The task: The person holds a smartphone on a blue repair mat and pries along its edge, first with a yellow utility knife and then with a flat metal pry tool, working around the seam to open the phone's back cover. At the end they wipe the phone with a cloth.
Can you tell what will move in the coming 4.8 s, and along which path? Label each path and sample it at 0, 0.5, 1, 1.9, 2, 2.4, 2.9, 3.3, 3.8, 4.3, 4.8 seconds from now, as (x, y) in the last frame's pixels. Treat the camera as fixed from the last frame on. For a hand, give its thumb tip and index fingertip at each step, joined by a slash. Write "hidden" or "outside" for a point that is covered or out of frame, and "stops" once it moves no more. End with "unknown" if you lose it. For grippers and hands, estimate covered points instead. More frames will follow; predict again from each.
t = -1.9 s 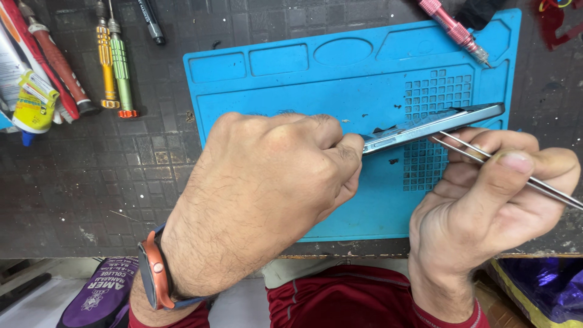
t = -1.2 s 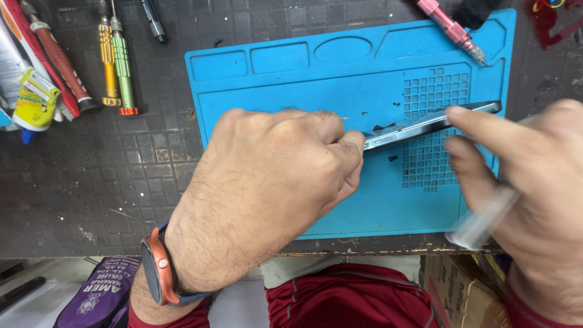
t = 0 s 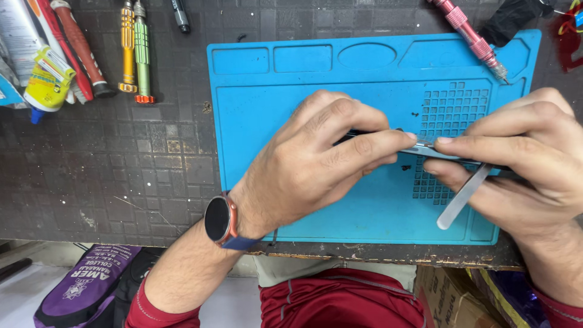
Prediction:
blue-grey smartphone with printed screen film: (424, 150) (409, 143) (409, 133) (398, 124) (399, 123) (405, 132) (403, 152) (343, 148) (355, 144) (346, 144) (348, 147)
metal tweezers: (480, 175) (468, 168) (493, 149) (496, 120) (497, 118) (465, 144) (449, 167) (437, 181) (459, 105) (433, 104) (440, 95)
left hand: (396, 161)/(413, 138) (391, 151)/(390, 126) (384, 140)/(381, 121) (367, 121)/(353, 89) (362, 119)/(352, 90) (360, 133)/(353, 108) (369, 166)/(360, 134) (369, 156)/(368, 119) (370, 142)/(358, 104) (365, 141)/(345, 102) (360, 138)/(350, 114)
right hand: (424, 169)/(446, 141) (415, 151)/(431, 134) (422, 136)/(441, 122) (431, 121)/(445, 115) (430, 122)/(446, 116) (425, 141)/(446, 129) (419, 159)/(445, 142) (396, 200)/(411, 178) (406, 148)/(405, 138) (391, 149)/(392, 140) (400, 131)/(397, 123)

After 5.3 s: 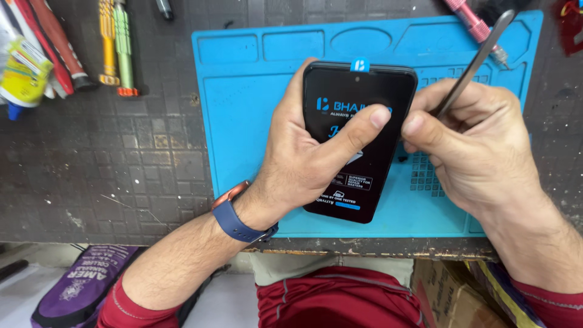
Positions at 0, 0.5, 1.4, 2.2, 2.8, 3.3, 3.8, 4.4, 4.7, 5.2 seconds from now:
blue-grey smartphone with printed screen film: (353, 141) (348, 132) (340, 125) (326, 120) (321, 119) (314, 122) (360, 146) (355, 146) (348, 141) (328, 144)
metal tweezers: (466, 75) (450, 87) (437, 101) (416, 125) (414, 136) (436, 139) (472, 83) (464, 82) (471, 109) (463, 196)
left hand: (377, 118)/(359, 91) (372, 114)/(351, 85) (363, 109)/(337, 74) (346, 102)/(318, 67) (336, 105)/(312, 67) (322, 110)/(316, 79) (379, 133)/(366, 100) (384, 136)/(358, 109) (372, 131)/(341, 92) (371, 158)/(331, 107)
right hand: (412, 120)/(411, 118) (400, 137)/(402, 121) (392, 148)/(390, 134) (387, 169)/(381, 156) (393, 185)/(383, 168) (396, 189)/(396, 170) (425, 128)/(422, 119) (410, 126)/(417, 132) (397, 150)/(409, 134) (371, 165)/(404, 166)

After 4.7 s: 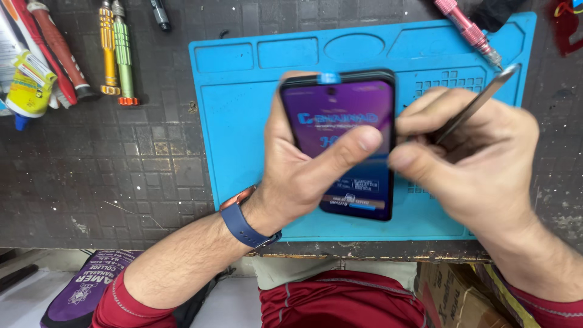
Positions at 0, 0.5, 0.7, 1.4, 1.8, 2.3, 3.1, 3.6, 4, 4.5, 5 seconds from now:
blue-grey smartphone with printed screen film: (344, 143) (324, 147) (324, 150) (346, 155) (350, 145) (323, 156) (313, 157) (315, 156) (330, 137) (328, 128) (321, 132)
metal tweezers: (469, 109) (463, 198) (477, 213) (417, 164) (405, 135) (411, 156) (366, 177) (369, 170) (391, 133) (382, 123) (463, 84)
left hand: (368, 133)/(336, 94) (367, 160)/(326, 110) (364, 166)/(321, 113) (354, 159)/(335, 124) (347, 162)/(331, 125) (311, 127)/(318, 93) (309, 145)/(307, 115) (298, 128)/(316, 103) (321, 117)/(320, 90) stops
right hand: (394, 152)/(406, 135) (368, 167)/(401, 168) (365, 173)/(401, 174) (385, 171)/(404, 156) (387, 148)/(397, 132) (385, 174)/(385, 152) (344, 216)/(343, 167) (346, 212)/(347, 167) (361, 164)/(375, 139) (361, 146)/(366, 125) (429, 96)/(434, 87)

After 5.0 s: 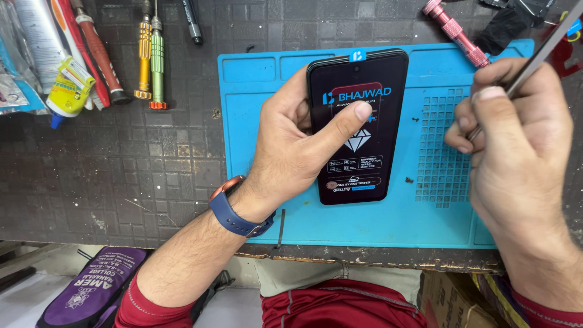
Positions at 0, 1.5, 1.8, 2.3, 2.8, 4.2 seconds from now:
blue-grey smartphone with printed screen film: (356, 128) (364, 136) (359, 139) (358, 140) (359, 146) (346, 142)
metal tweezers: (524, 75) (448, 93) (442, 93) (438, 99) (450, 88) (413, 134)
left hand: (362, 111)/(358, 80) (370, 118)/(366, 90) (371, 122)/(359, 89) (373, 124)/(350, 87) (375, 131)/(363, 109) (358, 120)/(342, 95)
right hand: (481, 90)/(486, 79) (413, 123)/(414, 115) (410, 128)/(411, 117) (402, 133)/(407, 126) (417, 125)/(420, 112) (393, 166)/(392, 153)

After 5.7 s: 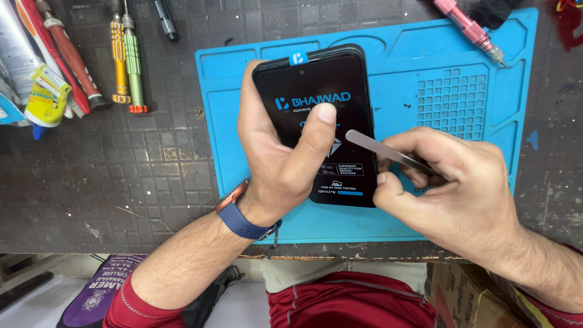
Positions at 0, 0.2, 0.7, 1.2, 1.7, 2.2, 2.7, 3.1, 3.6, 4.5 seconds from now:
blue-grey smartphone with printed screen film: (324, 129) (321, 131) (322, 135) (327, 133) (321, 131) (316, 131) (313, 128) (316, 124) (315, 125) (320, 128)
metal tweezers: (394, 155) (393, 156) (390, 164) (387, 158) (397, 150) (385, 153) (377, 153) (380, 149) stops
left hand: (327, 113)/(303, 84) (326, 114)/(301, 89) (326, 117)/(299, 85) (333, 122)/(299, 88) (323, 115)/(304, 88) (322, 117)/(296, 98) (323, 114)/(293, 91) (321, 111)/(291, 81) (320, 112)/(292, 82) (318, 110)/(300, 94)
right hand: (385, 177)/(385, 150) (383, 173)/(384, 153) (380, 171)/(383, 160) (380, 162)/(383, 158) (389, 163)/(381, 163) (380, 181)/(376, 160) (374, 171)/(375, 154) (375, 167)/(370, 150) (374, 169)/(371, 152) (374, 167)/(371, 159)

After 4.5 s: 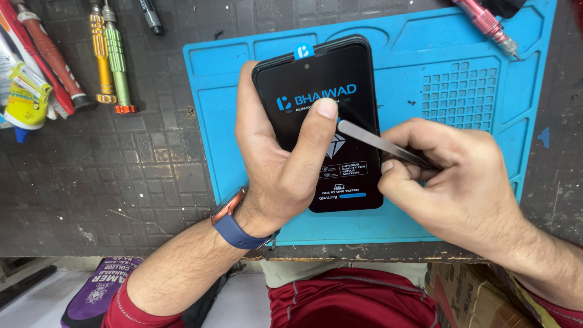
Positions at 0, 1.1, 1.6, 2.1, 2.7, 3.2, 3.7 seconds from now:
blue-grey smartphone with printed screen film: (325, 126) (318, 152) (318, 157) (322, 153) (334, 132) (416, 143) (414, 171)
metal tweezers: (390, 149) (398, 189) (393, 208) (401, 192) (419, 157) (446, 143) (428, 180)
left hand: (325, 106)/(303, 86) (316, 143)/(292, 108) (323, 152)/(296, 113) (327, 146)/(300, 109) (370, 157)/(322, 86) (346, 160)/(346, 125) (404, 182)/(406, 159)
right hand: (387, 170)/(383, 161) (390, 194)/(390, 177) (390, 210)/(390, 189) (396, 196)/(395, 177) (404, 175)/(402, 155) (479, 141)/(453, 123) (446, 177)/(423, 151)

